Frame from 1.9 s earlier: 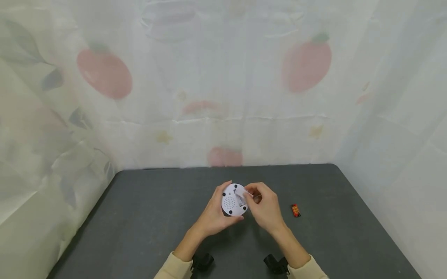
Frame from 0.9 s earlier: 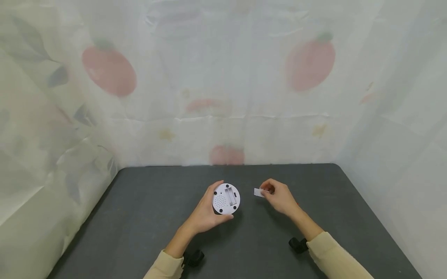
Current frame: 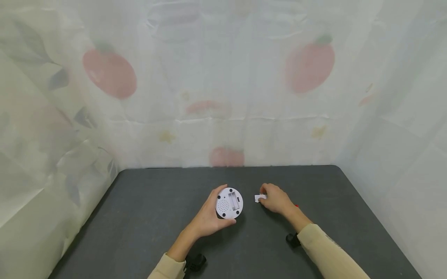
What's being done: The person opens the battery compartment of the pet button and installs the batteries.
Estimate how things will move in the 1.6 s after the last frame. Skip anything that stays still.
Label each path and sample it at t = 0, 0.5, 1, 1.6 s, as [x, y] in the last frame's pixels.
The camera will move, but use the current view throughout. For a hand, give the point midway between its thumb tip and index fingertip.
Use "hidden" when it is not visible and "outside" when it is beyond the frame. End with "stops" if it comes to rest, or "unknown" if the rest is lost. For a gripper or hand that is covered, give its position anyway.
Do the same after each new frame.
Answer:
right hand: [255, 198] [255, 199] [267, 201] [283, 208]

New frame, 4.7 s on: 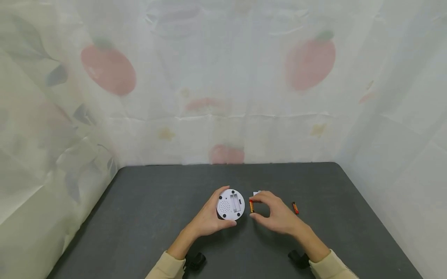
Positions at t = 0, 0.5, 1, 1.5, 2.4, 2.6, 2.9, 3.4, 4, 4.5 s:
red and orange battery: [251, 207] [243, 204] [239, 205] [238, 204] stops
right hand: [245, 210] [237, 207] [232, 208] [233, 204] [231, 201] [231, 200] [231, 200] [235, 201] [261, 206] [280, 206]

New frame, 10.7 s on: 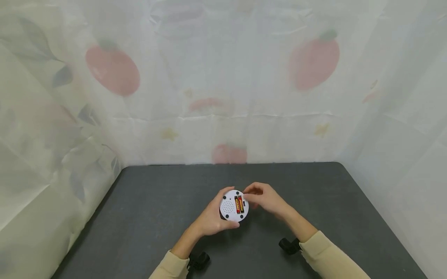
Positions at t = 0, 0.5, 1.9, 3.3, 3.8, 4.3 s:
white battery cover: hidden [258, 196] [262, 195] [252, 194] [245, 197] [239, 202]
right hand: [239, 196] [249, 191] [258, 196] [249, 192] [242, 196] [236, 200]

